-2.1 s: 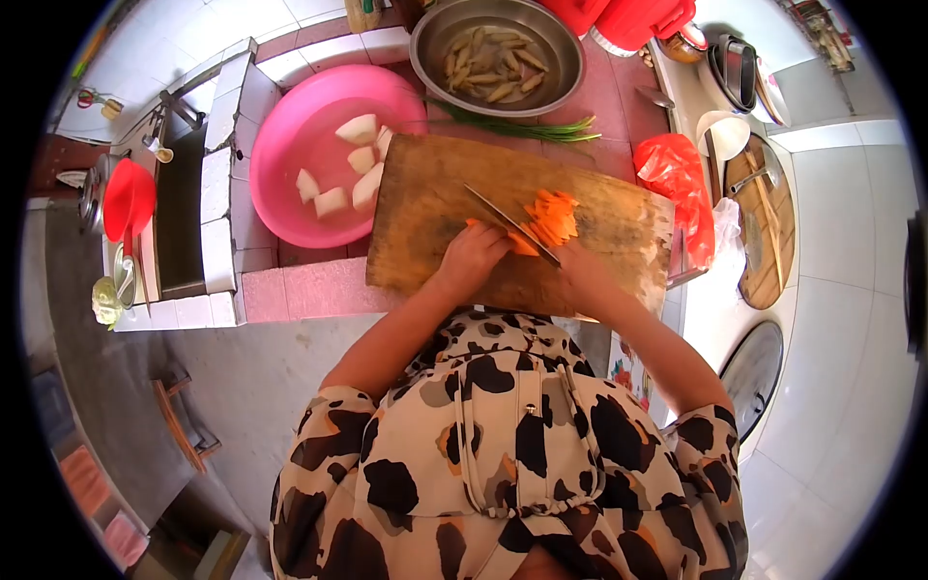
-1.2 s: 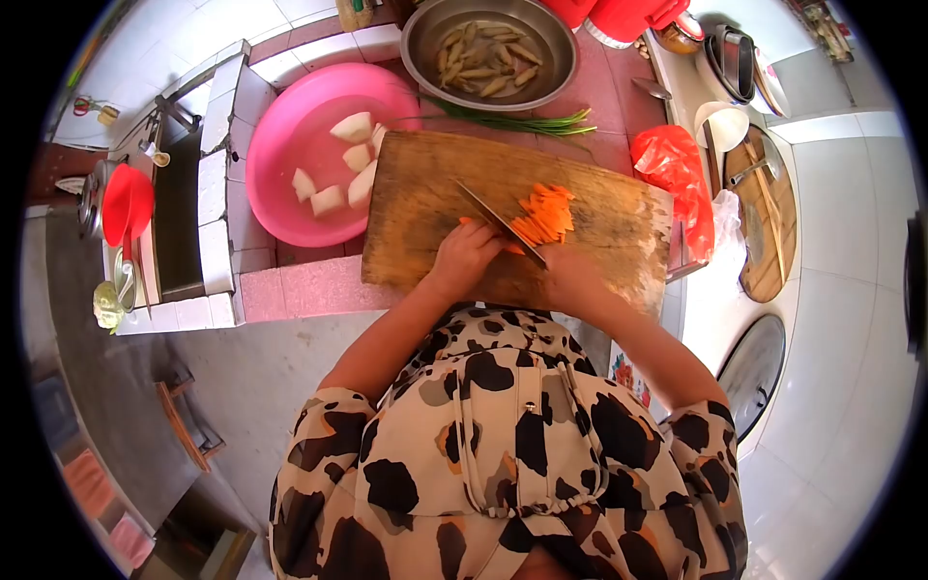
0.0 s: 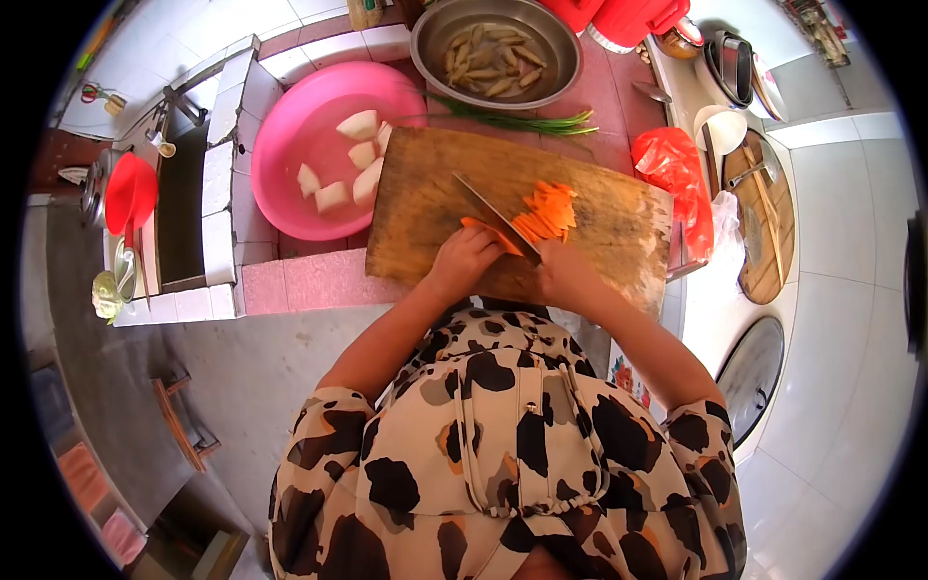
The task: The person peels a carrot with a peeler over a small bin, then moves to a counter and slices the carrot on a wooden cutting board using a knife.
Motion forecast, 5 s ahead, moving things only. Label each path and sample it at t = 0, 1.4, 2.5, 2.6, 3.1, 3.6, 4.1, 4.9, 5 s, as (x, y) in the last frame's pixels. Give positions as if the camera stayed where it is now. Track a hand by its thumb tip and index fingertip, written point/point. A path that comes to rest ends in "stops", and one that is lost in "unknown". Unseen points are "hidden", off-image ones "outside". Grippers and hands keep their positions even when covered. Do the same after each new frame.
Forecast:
steel cleaver knife: (500, 219) (503, 199) (498, 196) (501, 204) (496, 209) (482, 206) (474, 207) (478, 215) (465, 207)
left hand: (492, 259)/(502, 249) (501, 232)/(514, 223) (486, 232)/(495, 222) (485, 231)/(495, 223) (482, 230)/(494, 223) (484, 231)/(491, 224) (477, 239)/(489, 229) stops
right hand: (542, 264)/(537, 255) (543, 244)/(537, 229) (538, 238)/(530, 225) (545, 249)/(536, 236) (540, 252)/(531, 237) (528, 249)/(515, 233) (522, 251)/(513, 237) (521, 258)/(511, 242) (509, 251)/(500, 236)

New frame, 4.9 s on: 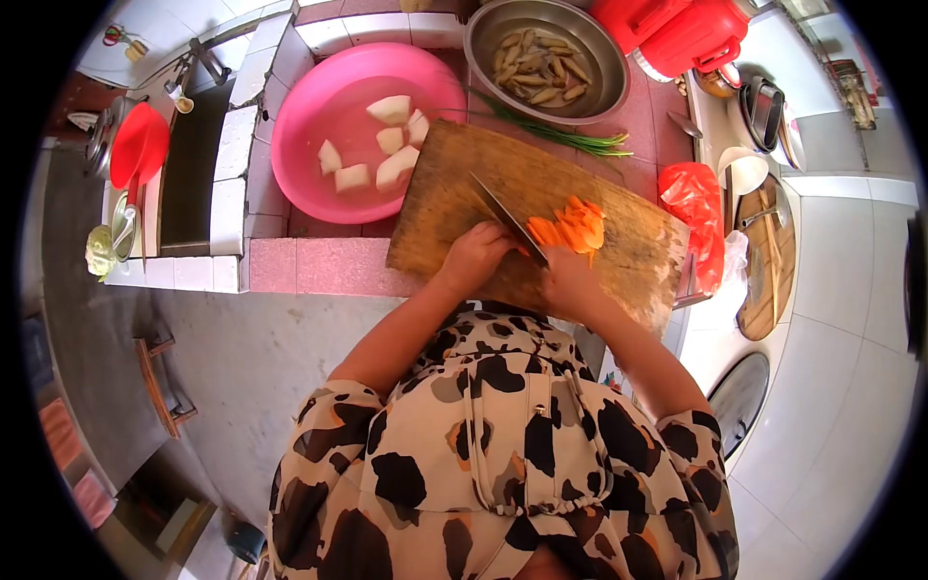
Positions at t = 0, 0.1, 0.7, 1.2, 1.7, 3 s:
steel cleaver knife: (512, 223) (499, 212) (507, 228) (516, 225) (505, 213) (627, 243)
peeled orange carrot: (518, 245) (515, 243) (513, 245) (511, 241) (507, 241) (570, 265)
left hand: (505, 249)/(518, 243) (506, 250)/(519, 245) (500, 251)/(513, 244) (498, 250)/(510, 241) (497, 249)/(510, 242) (570, 212)/(577, 196)
right hand: (549, 272)/(541, 254) (537, 263)/(530, 246) (551, 275)/(543, 262) (551, 275)/(548, 262) (539, 266)/(535, 255) (657, 296)/(656, 282)

